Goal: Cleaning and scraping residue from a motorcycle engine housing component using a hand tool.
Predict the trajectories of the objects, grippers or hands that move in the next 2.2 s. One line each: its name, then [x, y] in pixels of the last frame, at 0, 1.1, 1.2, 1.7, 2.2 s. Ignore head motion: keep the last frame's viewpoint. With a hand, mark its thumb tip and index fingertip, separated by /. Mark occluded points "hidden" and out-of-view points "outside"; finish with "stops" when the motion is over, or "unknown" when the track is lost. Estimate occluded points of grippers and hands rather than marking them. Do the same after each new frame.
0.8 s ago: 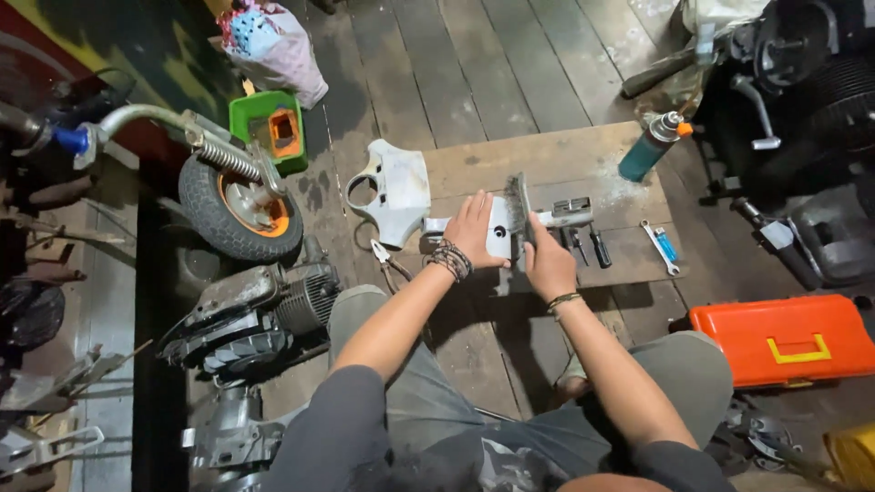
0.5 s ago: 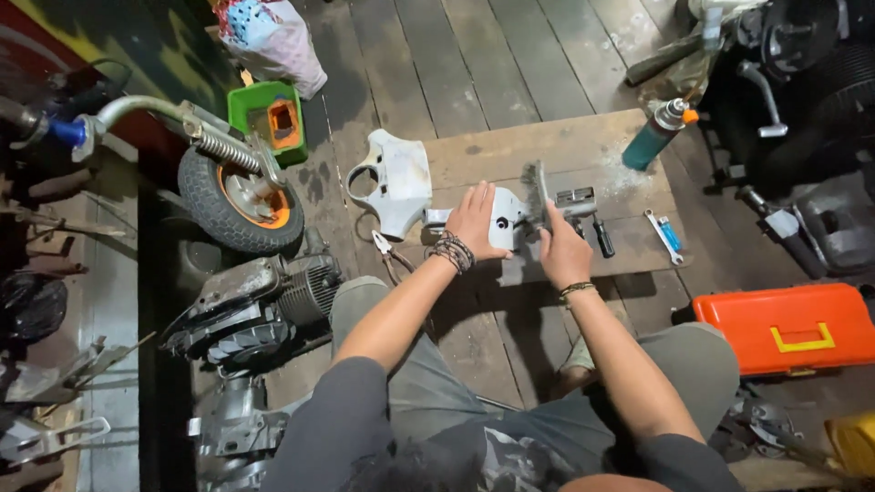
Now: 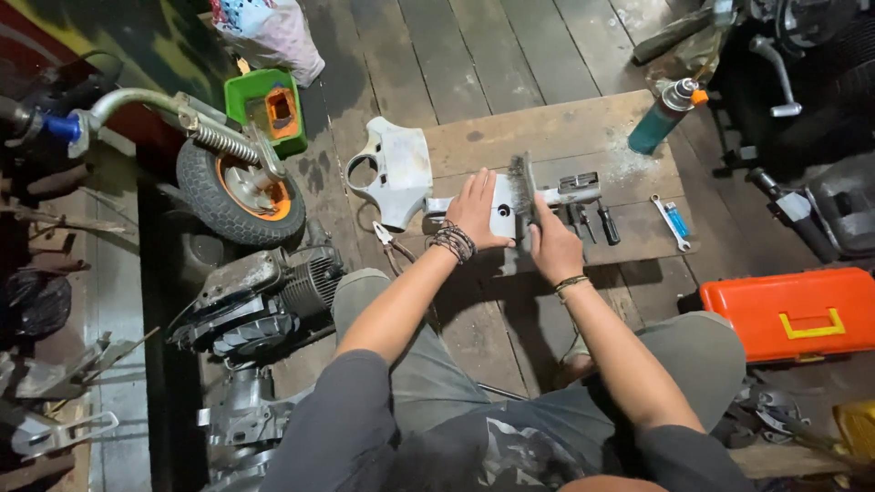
wire brush: [525, 194] [546, 192] [523, 195] [520, 195] [544, 196]
right hand: [535, 227]/[536, 194] [551, 223]/[554, 190] [536, 226]/[537, 196] [531, 231]/[532, 199] [544, 228]/[547, 197]

